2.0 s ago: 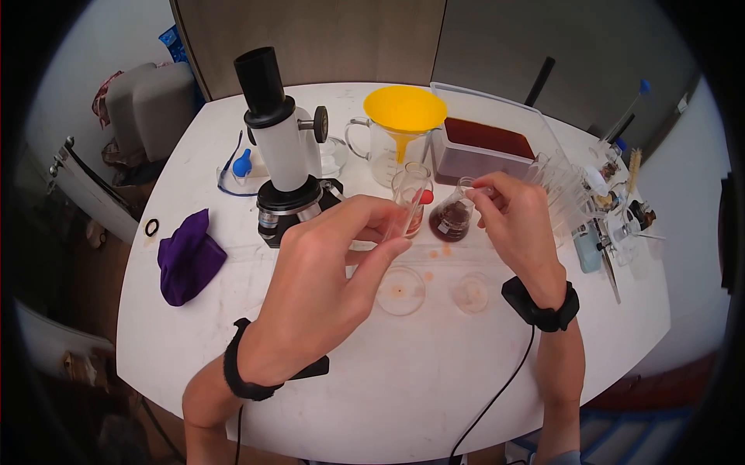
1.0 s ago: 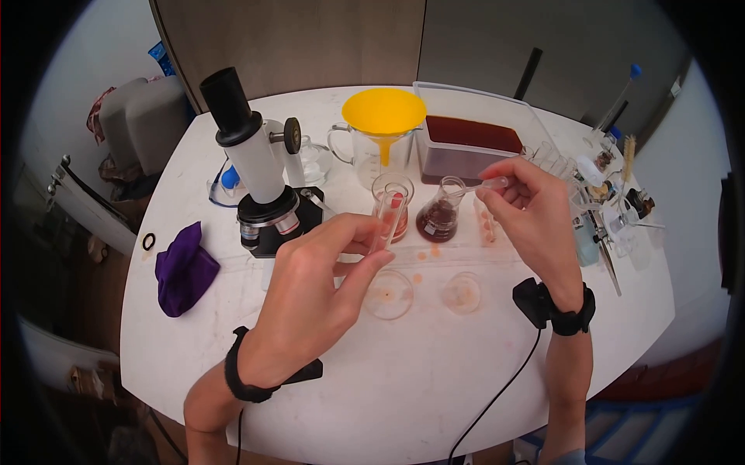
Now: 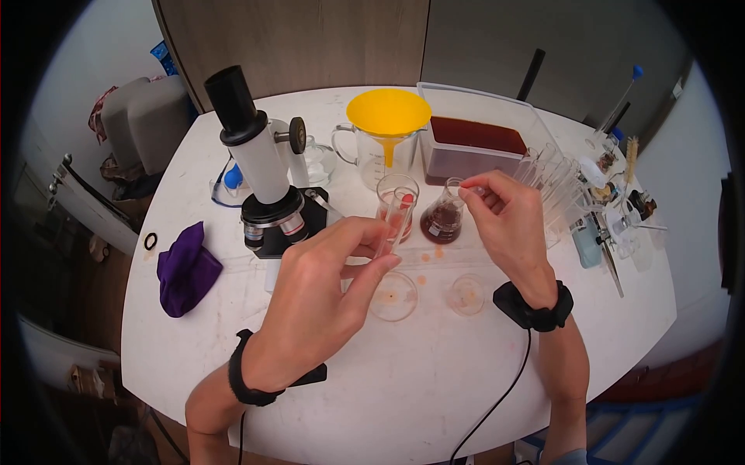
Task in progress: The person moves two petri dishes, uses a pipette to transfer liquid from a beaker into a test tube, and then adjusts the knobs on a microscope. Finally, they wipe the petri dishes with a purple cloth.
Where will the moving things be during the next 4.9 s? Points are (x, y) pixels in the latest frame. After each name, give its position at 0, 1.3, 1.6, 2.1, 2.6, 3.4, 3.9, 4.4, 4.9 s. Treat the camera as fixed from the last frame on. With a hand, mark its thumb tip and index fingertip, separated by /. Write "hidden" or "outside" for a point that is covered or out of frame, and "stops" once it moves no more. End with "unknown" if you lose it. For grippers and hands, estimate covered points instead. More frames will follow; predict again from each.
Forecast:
clear plastic pipette: (459, 195) (525, 180) (528, 178) (565, 160) (581, 184) (578, 192) stops
glass test tube: (390, 230) (450, 206) (442, 208) (456, 212) (459, 205) stops
left hand: (390, 261)/(389, 235) (450, 236)/(446, 213) (445, 238)/(441, 218) (454, 237)/(447, 221) stops
right hand: (466, 194)/(467, 189) (537, 180)/(539, 169) (541, 177)/(543, 164) (585, 166)/(585, 152) (625, 186)/(618, 166) (626, 193)/(620, 176) (628, 194)/(619, 179) stops

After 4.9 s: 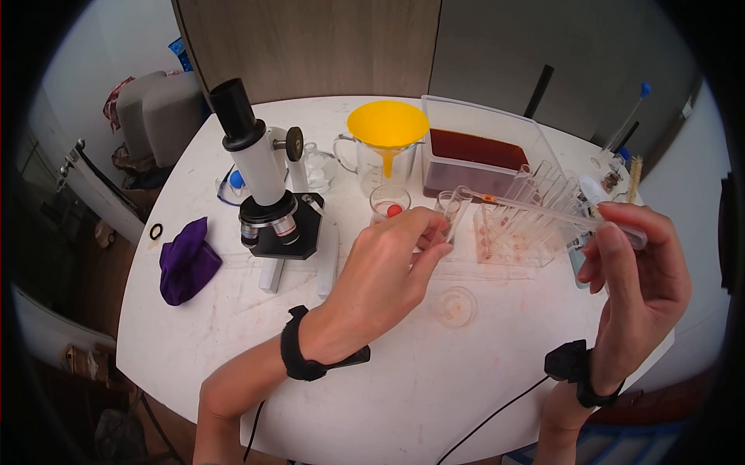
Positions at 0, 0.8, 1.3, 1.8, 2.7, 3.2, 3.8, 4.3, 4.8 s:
clear plastic pipette: (553, 214) (468, 205) (449, 211) (449, 211) (449, 211) (449, 211) (449, 211) (462, 206) (494, 193)
glass test tube: (449, 221) (386, 192) (404, 211) (404, 209) (444, 244) (509, 198) (392, 224) (400, 230) (424, 230)
left hand: (443, 248)/(438, 233) (385, 229)/(381, 204) (398, 244)/(396, 218) (398, 244)/(396, 220) (425, 274)/(430, 246) (418, 262)/(426, 231) (403, 236)/(407, 218) (412, 244)/(413, 228) (437, 242)/(436, 224)
right hand: (612, 216)/(604, 200) (486, 206)/(493, 193) (480, 216)/(487, 193) (472, 218)/(481, 195) (432, 275)/(432, 236) (478, 226)/(491, 212) (455, 214)/(466, 198) (474, 201)/(478, 196) (520, 190)/(519, 181)

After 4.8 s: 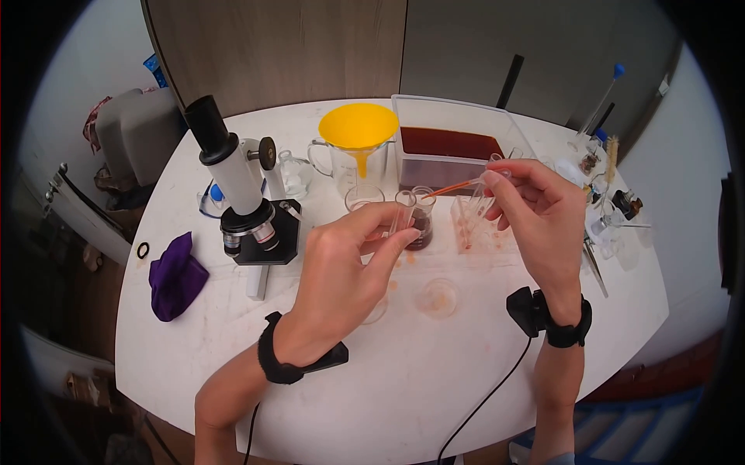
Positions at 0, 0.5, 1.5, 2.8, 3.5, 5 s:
clear plastic pipette: (463, 184) (478, 176) (420, 205) (420, 205) (420, 205) (430, 197)
glass test tube: (397, 226) (407, 229) (584, 198) hidden hidden hidden
glass test tube: hidden hidden hidden (490, 200) (543, 213) (334, 233)
left hand: (410, 236)/(408, 219) (416, 240)/(413, 224) (444, 340)/(447, 334) (435, 394)/(418, 395) (435, 395)/(418, 396) (351, 248)/(354, 230)
right hand: (488, 178)/(487, 170) (511, 170)/(506, 162) (570, 207)/(580, 193) (498, 198)/(495, 190) (536, 205)/(540, 207) (436, 193)/(444, 186)

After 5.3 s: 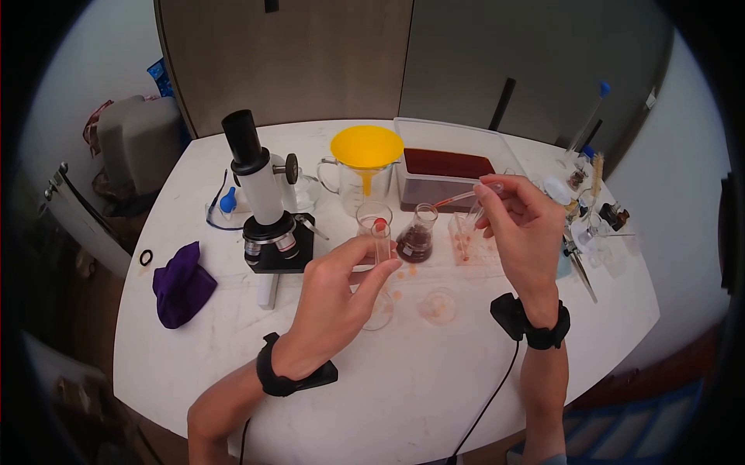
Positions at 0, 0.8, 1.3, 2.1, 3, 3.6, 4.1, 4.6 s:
clear plastic pipette: (463, 195) (500, 208) (486, 195) (421, 213) hidden hidden hidden hidden
glass dropper with red bulb: (378, 231) (378, 231) (378, 231) (378, 231) (387, 219) (383, 220) (383, 214) (457, 198)
glass test tube: (382, 256) (420, 238) (371, 262) (331, 253) (330, 251) (332, 251) (333, 253) (353, 256)
left hand: (393, 263)/(391, 251) (433, 246)/(423, 237) (383, 274)/(378, 261) (342, 265)/(336, 262) (340, 267)/(336, 258) (341, 268)/(337, 256) (346, 268)/(340, 256) (358, 271)/(352, 257)
right hand: (477, 191)/(480, 185) (537, 209)/(536, 194) (512, 188)/(512, 180) (415, 203)/(423, 201) (395, 209)/(403, 204) (391, 212)/(394, 206) (401, 205)/(405, 198) (529, 175)/(515, 162)

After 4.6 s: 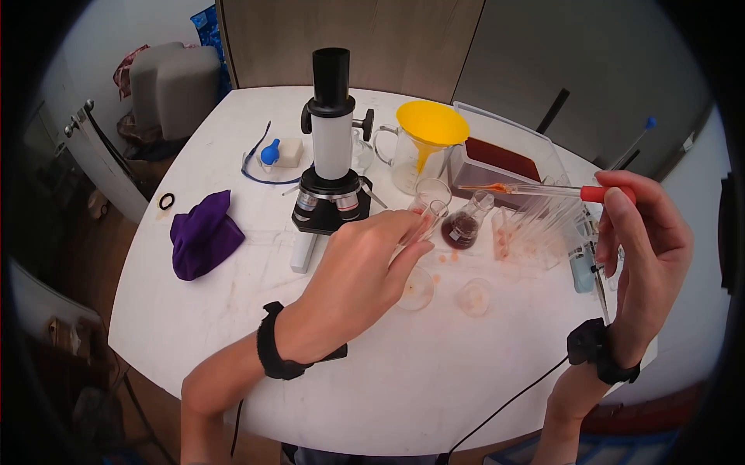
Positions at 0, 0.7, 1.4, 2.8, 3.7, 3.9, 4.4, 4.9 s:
glass dropper with red bulb: (545, 191) (526, 208) (499, 175) (431, 211) stops
glass test tube: (419, 229) (418, 232) (405, 214) (588, 246) (572, 214) (558, 219) stops
left hand: (423, 245)/(417, 230) (424, 247)/(417, 228) (409, 231)/(402, 221) (457, 370)/(446, 368) (450, 374)/(442, 374) stops
right hand: (614, 186)/(600, 170) (595, 195)/(584, 185) (528, 165)/(524, 163) (615, 238)/(612, 230) (576, 204)/(576, 205) (557, 208)/(557, 211) (605, 212)/(602, 213) (569, 228)/(568, 226)

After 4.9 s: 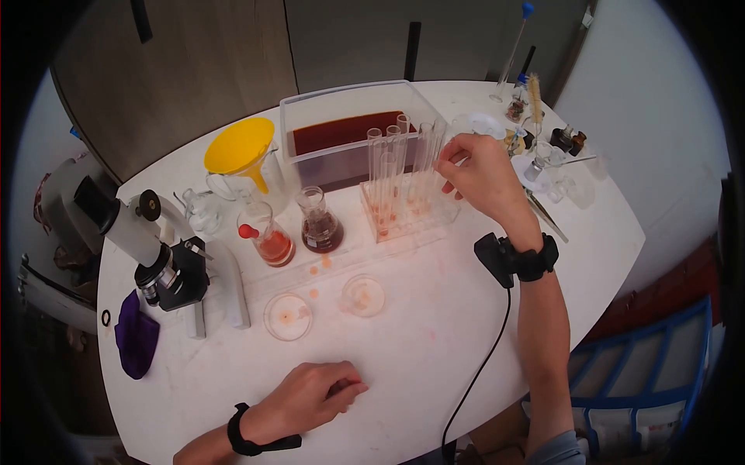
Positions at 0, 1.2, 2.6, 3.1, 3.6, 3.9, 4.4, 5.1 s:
clear plastic pipette: hidden (297, 208) (346, 146) (342, 162) (325, 197) (332, 186) (311, 190) hidden
glass test tube: (442, 174) (209, 235) (302, 221) (299, 230) (298, 247) (293, 247) (219, 262) (208, 249)
left hand: (362, 391)/(354, 391) (224, 275)/(217, 246) (306, 255)/(299, 235) (301, 260)/(294, 239) (295, 273)/(291, 251) (293, 274)/(286, 248) (226, 288)/(221, 265) (217, 280)/(210, 260)
right hand: (443, 169)/(444, 167) (296, 215)/(303, 193) (407, 108)/(399, 98) (397, 128)/(390, 113) (376, 147)/(374, 142) (384, 132)/(381, 125) (316, 173)/(325, 163) (257, 231)/(260, 221)

